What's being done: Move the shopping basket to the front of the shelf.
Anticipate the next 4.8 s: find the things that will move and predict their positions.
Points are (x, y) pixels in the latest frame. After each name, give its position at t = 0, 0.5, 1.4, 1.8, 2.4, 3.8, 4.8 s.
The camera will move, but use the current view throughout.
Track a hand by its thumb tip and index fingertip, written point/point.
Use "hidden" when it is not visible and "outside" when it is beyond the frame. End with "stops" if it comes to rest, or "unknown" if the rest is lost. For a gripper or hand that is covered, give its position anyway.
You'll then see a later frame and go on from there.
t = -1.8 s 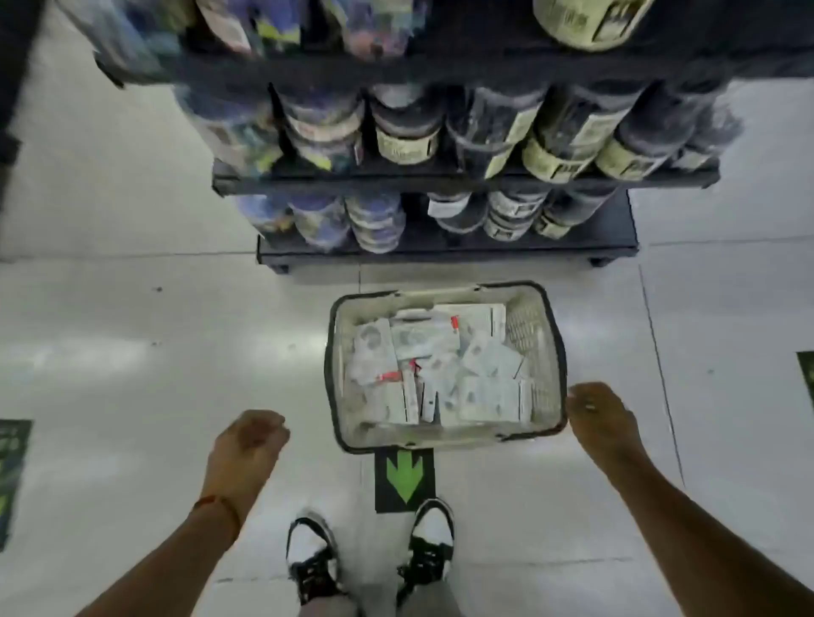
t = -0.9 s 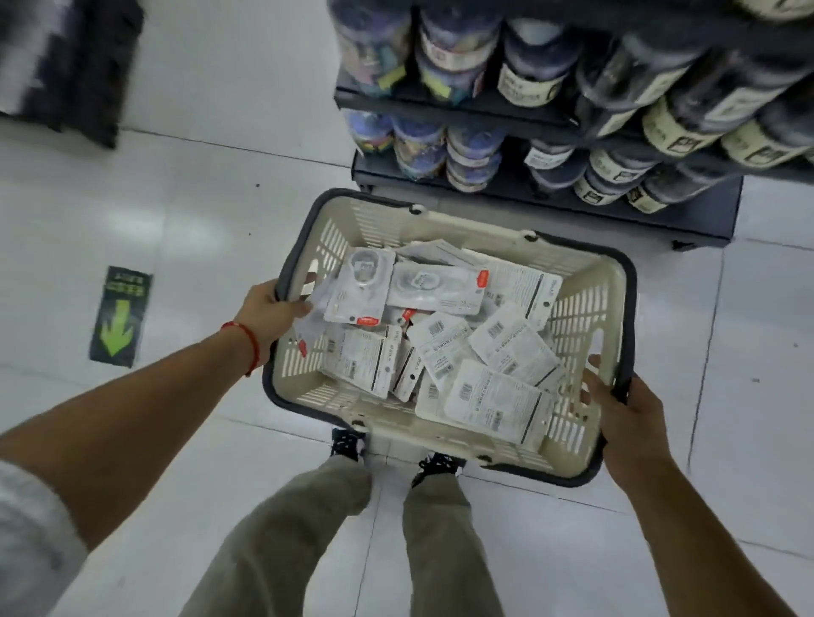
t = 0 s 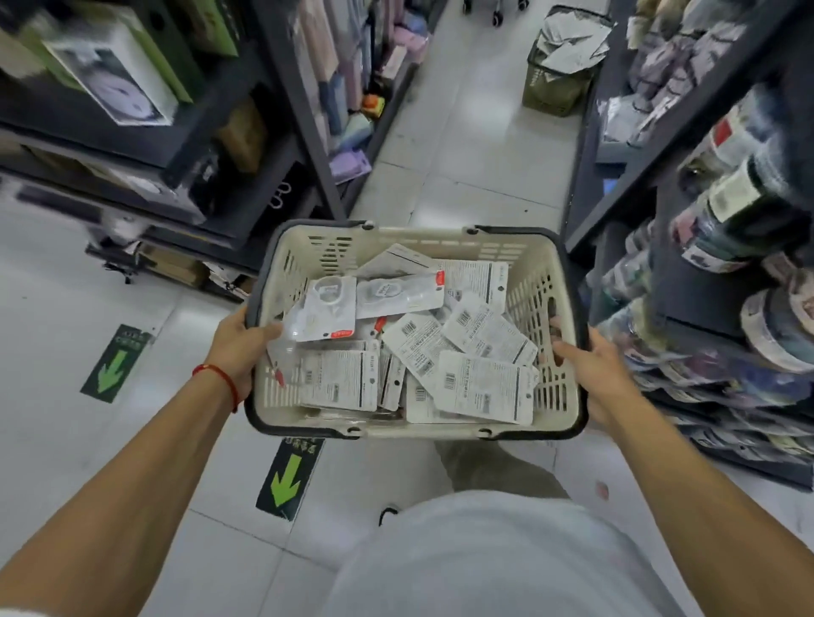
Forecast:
beige shopping basket: (417, 331) (453, 111) outside outside outside outside outside
left hand: (279, 327)/(278, 306) (339, 98)/(340, 80) outside outside outside outside outside
right hand: (554, 342)/(549, 320) (556, 129)/(555, 113) outside outside outside outside outside/(570, 6)

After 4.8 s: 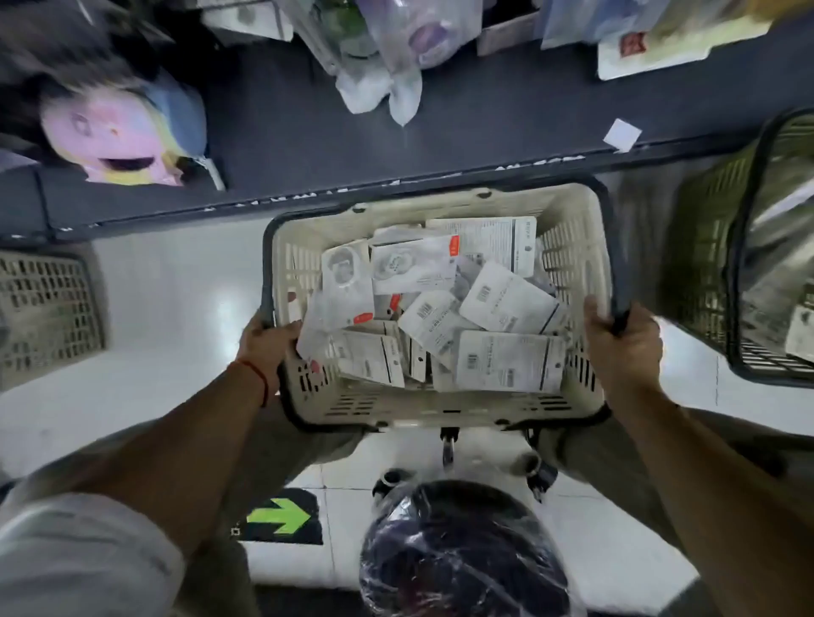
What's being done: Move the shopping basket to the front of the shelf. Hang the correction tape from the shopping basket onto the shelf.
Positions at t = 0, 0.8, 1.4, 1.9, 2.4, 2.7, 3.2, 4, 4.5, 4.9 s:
beige shopping basket: (443, 305) (417, 377) (414, 410) stops
white correction tape pack: hidden hidden (358, 475) (358, 475) (358, 475) (358, 475) (358, 475) (384, 323) (384, 344) (334, 402)
white correction tape pack: hidden hidden hidden (478, 333) (445, 334) (384, 317) (369, 304) (342, 332) (313, 315) (322, 293)
white correction tape pack: hidden hidden hidden hidden hidden hidden hidden (288, 325) (258, 309) (260, 306)
left hand: (308, 325)/(300, 304) (296, 308)/(280, 304) (448, 370)/(459, 326) (450, 363)/(469, 324) (453, 379)/(445, 331) (407, 343)/(379, 300) (389, 336)/(367, 288) (339, 348)/(318, 308) (318, 326)/(285, 297) (383, 334)/(346, 287)
right hand: (590, 299)/(601, 311) (567, 322)/(620, 283) (515, 355)/(524, 293) (488, 323)/(477, 299) (484, 313)/(475, 319) (475, 336)/(493, 335) (464, 344)/(458, 330) (428, 263)/(434, 228) (449, 206)/(447, 204) (385, 295)/(386, 228)

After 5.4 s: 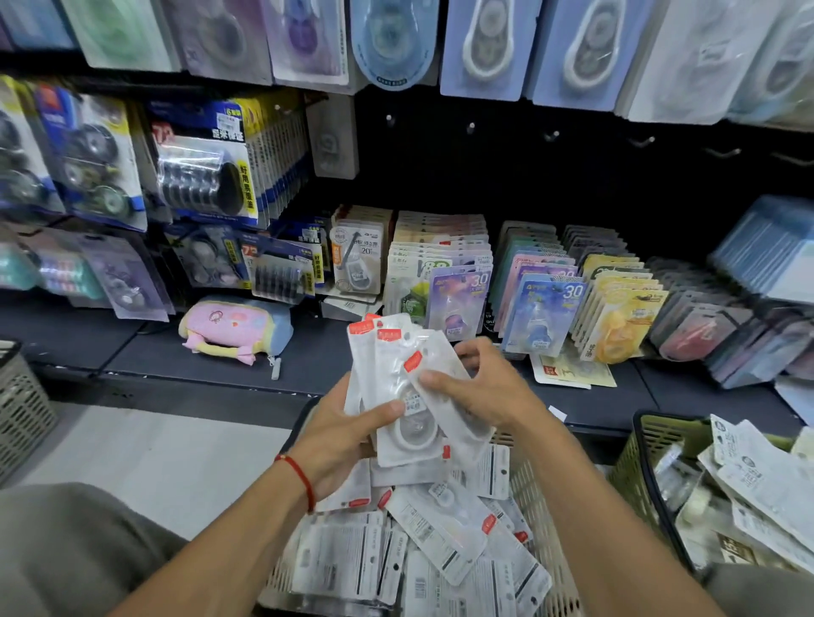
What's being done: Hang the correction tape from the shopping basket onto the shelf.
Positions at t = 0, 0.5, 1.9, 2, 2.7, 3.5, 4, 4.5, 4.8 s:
white correction tape pack: (448, 397) (416, 262) (356, 74) stops
white correction tape pack: (407, 397) (369, 233) (301, 183) (316, 189) (379, 139) (387, 156) (369, 118) stops
white correction tape pack: (364, 363) (339, 230) (275, 190) (282, 191) (304, 207) (303, 203) (332, 216) (352, 209) (364, 208)
white correction tape pack: hidden hidden hidden hidden (279, 240) (277, 236) (302, 247) (334, 262) (343, 254)
left hand: (407, 403)/(397, 365) (395, 273)/(381, 233) (336, 227)/(316, 194) (344, 229)/(328, 201) (315, 212)/(302, 192) (316, 209)/(300, 188) (348, 221)/(333, 202) (327, 201)/(343, 193) (323, 204)/(342, 195)
right hand: (418, 370)/(447, 352) (399, 219)/(421, 248) (379, 181)/(385, 184) (362, 216)/(362, 212) (398, 182)/(411, 174) (405, 188)/(413, 197) (354, 234)/(370, 225) (377, 220)/(385, 219) (397, 216)/(399, 218)

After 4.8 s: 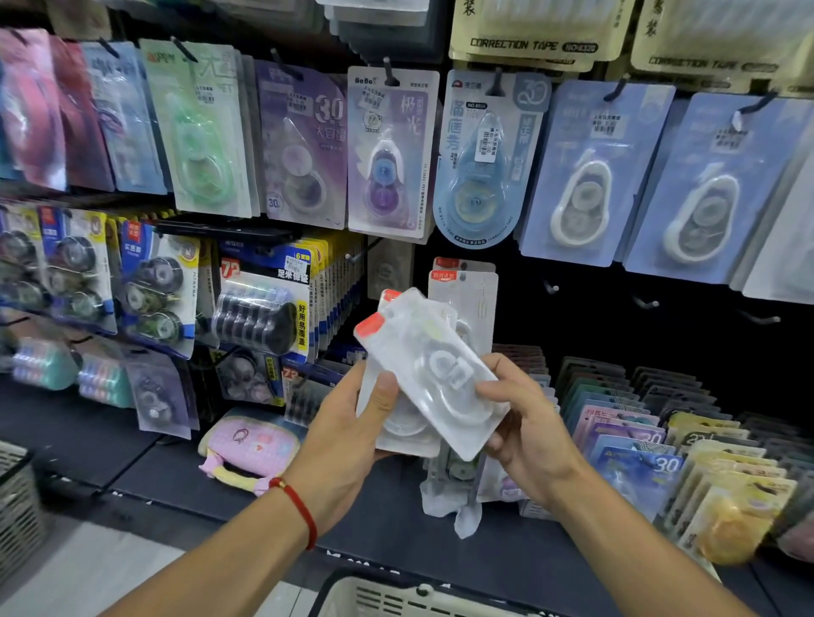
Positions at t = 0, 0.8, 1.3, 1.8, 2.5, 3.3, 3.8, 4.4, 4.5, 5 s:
white correction tape pack: (432, 373) (470, 332) (463, 295) (463, 295) hidden hidden hidden hidden hidden hidden
white correction tape pack: (398, 413) (385, 363) (428, 390) (438, 392) (459, 337) (455, 363) stops
left hand: (388, 372)/(409, 357) (379, 371)/(386, 351) (416, 401)/(428, 371) (428, 402)/(444, 371) (443, 365)/(430, 328) (373, 548)/(392, 518) outside outside outside outside
right hand: (473, 393)/(472, 387) (481, 366)/(495, 356) (449, 364)/(480, 340) (457, 365)/(456, 352) (479, 344)/(482, 332) (495, 464)/(487, 459) outside outside outside outside

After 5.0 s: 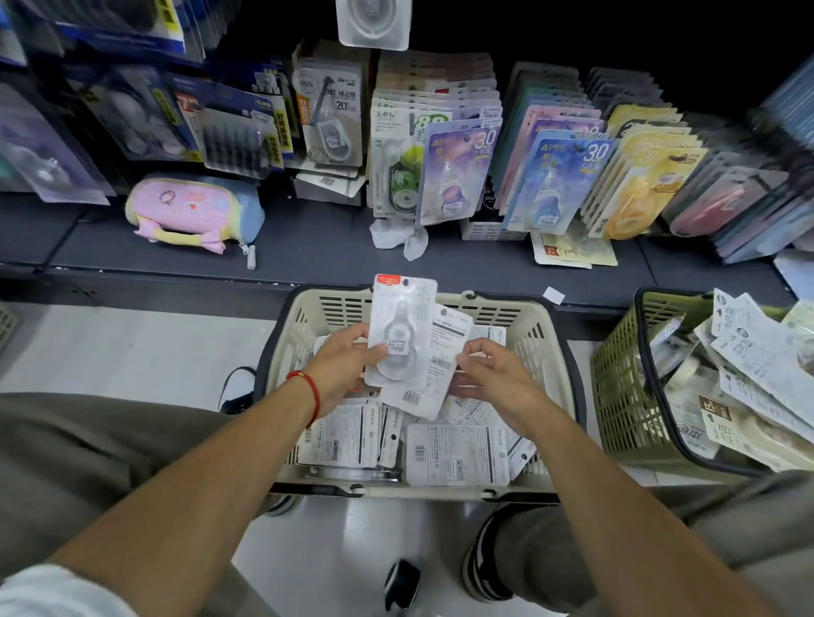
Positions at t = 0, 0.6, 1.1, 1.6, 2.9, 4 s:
white correction tape pack: (487, 336) (487, 336) (462, 346) (478, 339) outside outside
white correction tape pack: (401, 331) (397, 373) (387, 356) (386, 306) outside outside
white correction tape pack: (432, 365) (395, 315) (354, 337) (358, 287) outside outside
left hand: (387, 348)/(392, 338) (415, 363)/(407, 342) (391, 350)/(377, 333) (391, 310)/(376, 292) (252, 15)/outside outside
right hand: (457, 360)/(457, 362) (425, 363)/(413, 353) (480, 355)/(482, 330) (485, 298)/(491, 304) outside outside

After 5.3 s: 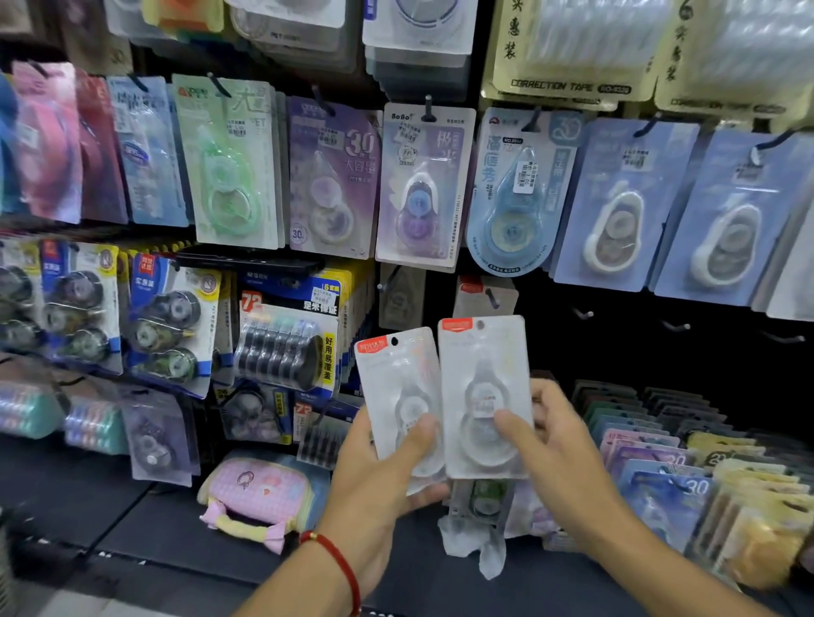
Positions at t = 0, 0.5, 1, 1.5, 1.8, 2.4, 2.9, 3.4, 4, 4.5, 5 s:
white correction tape pack: (485, 397) (499, 363) (495, 305) (495, 305) hidden hidden hidden hidden hidden hidden hidden
white correction tape pack: (402, 407) (405, 404) (450, 402) (499, 368) (492, 351) (483, 308) (476, 339) stops
left hand: (437, 419)/(419, 393) (421, 433)/(412, 396) (445, 430)/(445, 393) (478, 466)/(458, 385) (448, 472)/(454, 409) (392, 511)/(407, 455) outside outside outside outside outside
right hand: (495, 411)/(499, 393) (507, 361)/(512, 358) (459, 414)/(456, 394) (506, 361)/(502, 355) (499, 358)/(511, 341) (478, 377)/(467, 336) outside outside outside outside outside

